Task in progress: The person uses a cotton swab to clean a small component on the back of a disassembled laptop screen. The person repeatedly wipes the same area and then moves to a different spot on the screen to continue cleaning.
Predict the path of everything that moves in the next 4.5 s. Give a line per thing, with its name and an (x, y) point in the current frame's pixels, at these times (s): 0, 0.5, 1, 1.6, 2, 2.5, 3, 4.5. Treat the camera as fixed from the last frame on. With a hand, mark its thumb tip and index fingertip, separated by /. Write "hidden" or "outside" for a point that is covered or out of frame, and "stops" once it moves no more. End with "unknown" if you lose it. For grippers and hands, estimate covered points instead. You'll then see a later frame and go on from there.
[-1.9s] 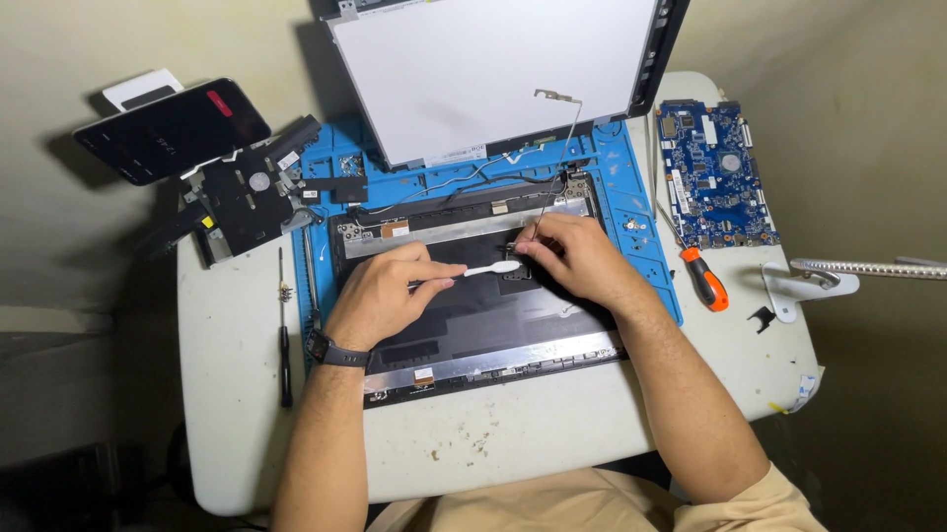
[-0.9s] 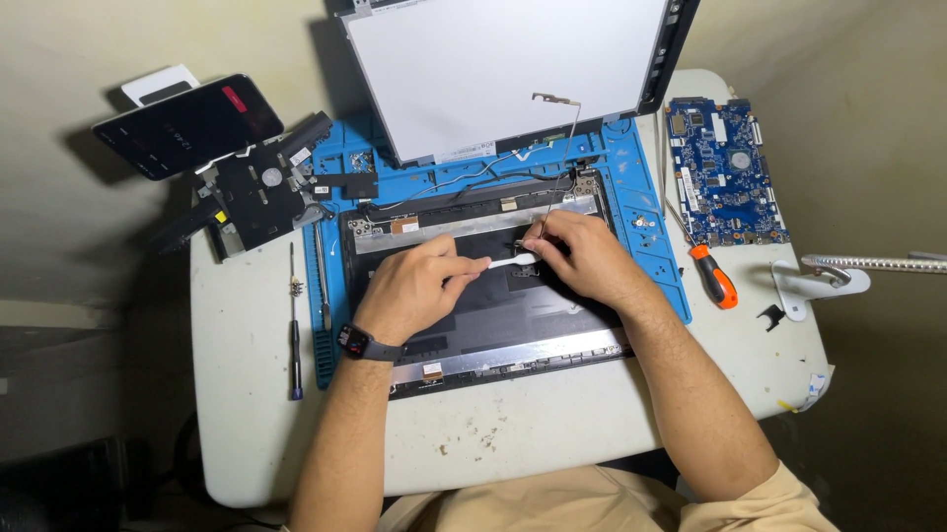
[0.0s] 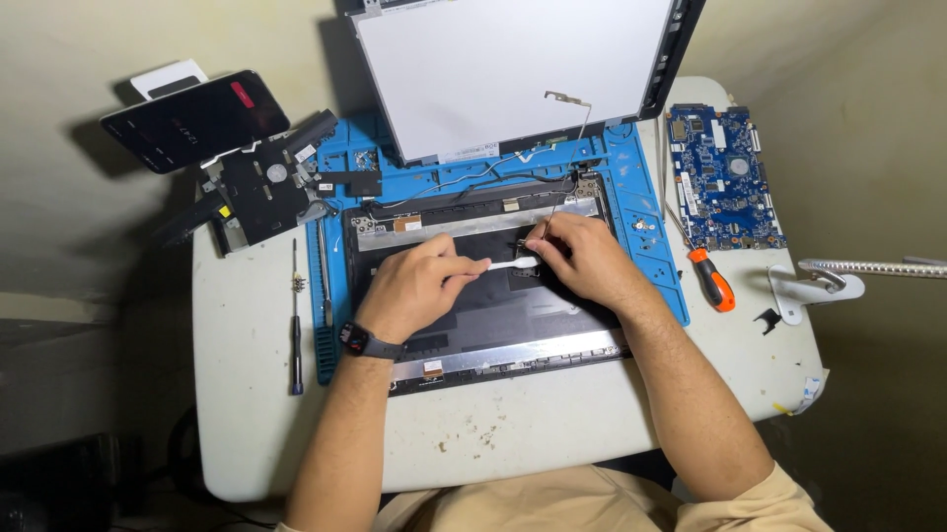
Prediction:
left hand: (473, 276)/(478, 274) (475, 270)/(483, 272) (449, 257)/(461, 263) (476, 267)/(485, 266) (467, 269)/(474, 265) (462, 286)/(473, 283) (476, 284)/(487, 281) (462, 274)/(469, 275)

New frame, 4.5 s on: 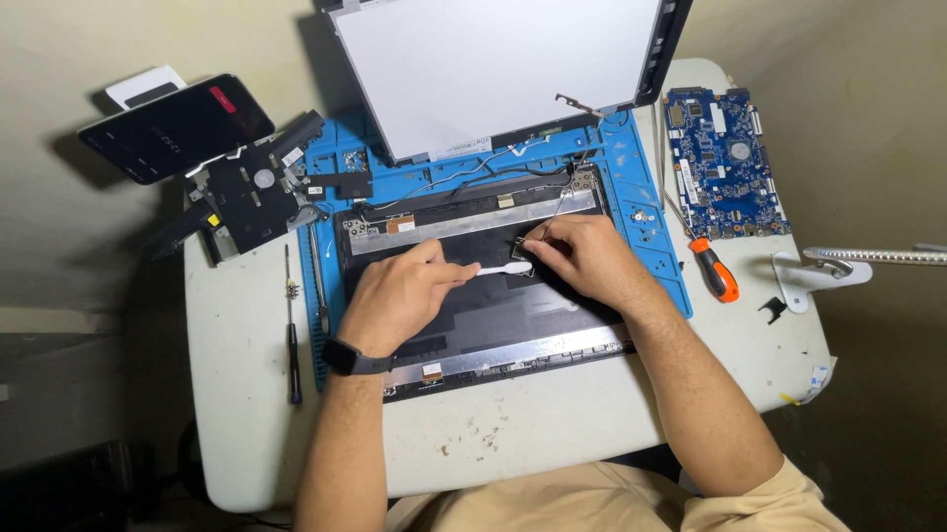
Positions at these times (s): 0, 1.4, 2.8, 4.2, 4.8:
white toothbrush with dark handle: (487, 270) (481, 260) (482, 252) (488, 263) (489, 267)
metal laptop hinge with long thin bracket: (573, 180) (567, 173) (554, 164) (555, 172) (558, 175)
left hand: (458, 278)/(466, 279) (444, 259)/(461, 264) (449, 253)/(464, 258) (464, 272)/(474, 267) (462, 274)/(471, 272)

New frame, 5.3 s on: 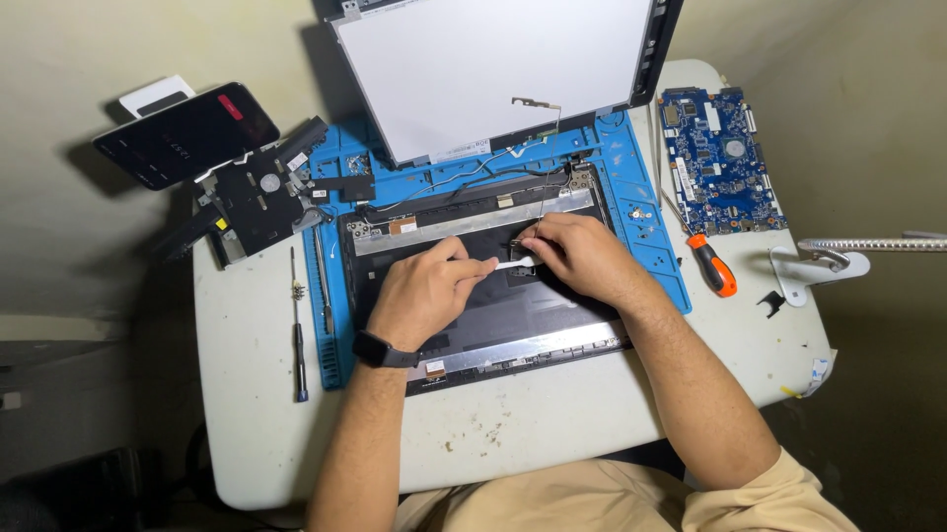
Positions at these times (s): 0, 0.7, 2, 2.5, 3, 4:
metal laptop hinge with long thin bracket: (549, 180) (564, 189) (605, 283) (543, 257) (541, 266) (538, 258)
right hand: (524, 241)/(526, 243) (527, 245)/(533, 250) (531, 267)/(538, 268) (511, 262)/(514, 260) stops

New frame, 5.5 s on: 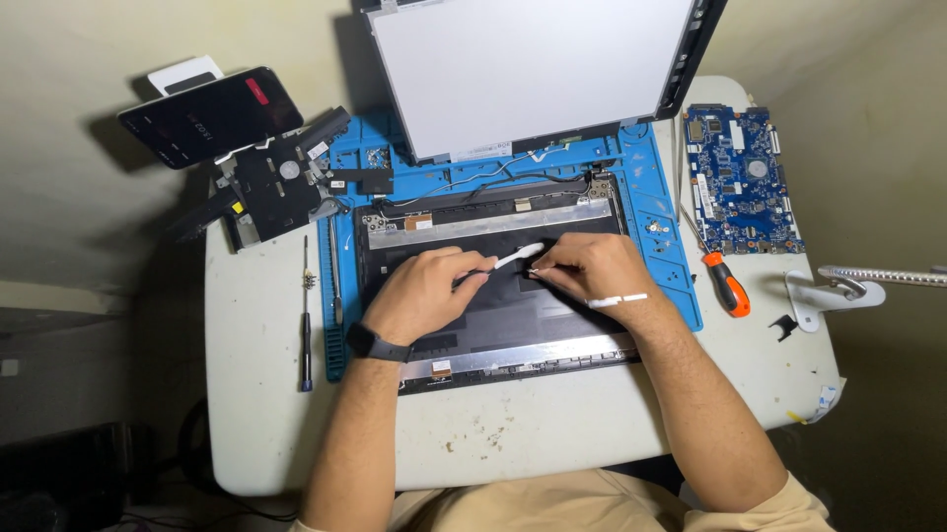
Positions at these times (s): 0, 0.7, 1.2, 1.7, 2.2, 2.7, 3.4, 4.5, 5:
metal laptop hinge with long thin bracket: (565, 290) (574, 340) (577, 329) (585, 325) (573, 321) (575, 333) (564, 273) (560, 258) (568, 226)

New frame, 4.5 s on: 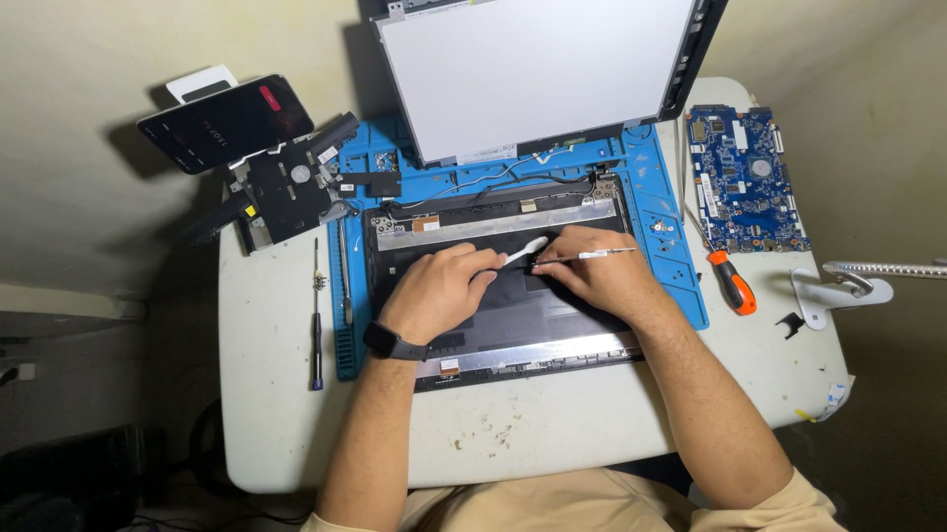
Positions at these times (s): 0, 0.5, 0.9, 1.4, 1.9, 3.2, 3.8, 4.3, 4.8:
white toothbrush with dark handle: (512, 257) (508, 252) (527, 243) (539, 235) (546, 234) (545, 255) (538, 249) (527, 236) (532, 243)
metal laptop hinge with long thin bracket: (565, 259) (573, 227) (639, 186) (657, 197) (647, 213) (699, 177) (654, 178) (664, 177) (667, 181)
left hand: (490, 271)/(498, 267) (490, 267)/(500, 261) (503, 259)/(516, 257) (524, 258)/(534, 252) (534, 259)/(543, 245) (526, 282)/(536, 271) (507, 253)/(528, 247) stops
right hand: (537, 268)/(544, 264) (540, 258)/(546, 256) (597, 211)/(595, 206) (607, 211)/(598, 203) (598, 216)/(592, 208) (646, 194)/(634, 185) (612, 215)/(601, 216) stops

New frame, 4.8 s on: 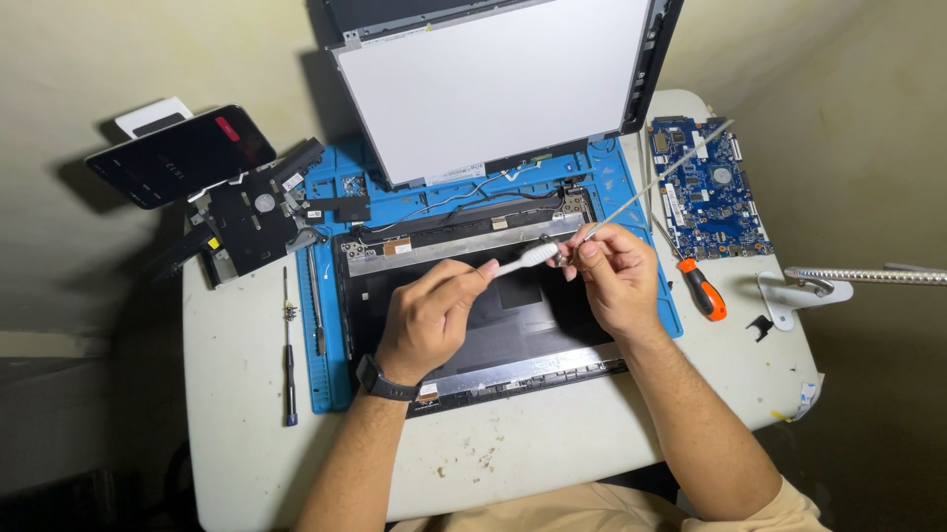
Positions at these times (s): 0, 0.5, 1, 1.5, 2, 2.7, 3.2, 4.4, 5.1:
white toothbrush with dark handle: (505, 269) (516, 278) (483, 250) (474, 261) (504, 274) (500, 258) (524, 276) (483, 259) (337, 213)
metal laptop hinge with long thin bracket: (633, 199) (639, 200) (624, 211) (559, 152) (482, 169) (489, 164) (487, 162) (464, 188) (460, 228)
left hand: (477, 279)/(498, 272) (483, 288)/(510, 277) (461, 270)/(479, 254) (451, 277)/(470, 262) (477, 287)/(499, 275) (475, 278)/(497, 264) (497, 290)/(520, 276) (457, 274)/(476, 260) (329, 240)/(332, 218)
right hand: (586, 239)/(575, 239) (578, 238)/(568, 235) (571, 241)/(557, 239) (552, 258)/(534, 237) (530, 268)/(525, 240) (539, 269)/(536, 237) (534, 265)/(531, 232) (529, 266)/(531, 254) (553, 259)/(540, 257)

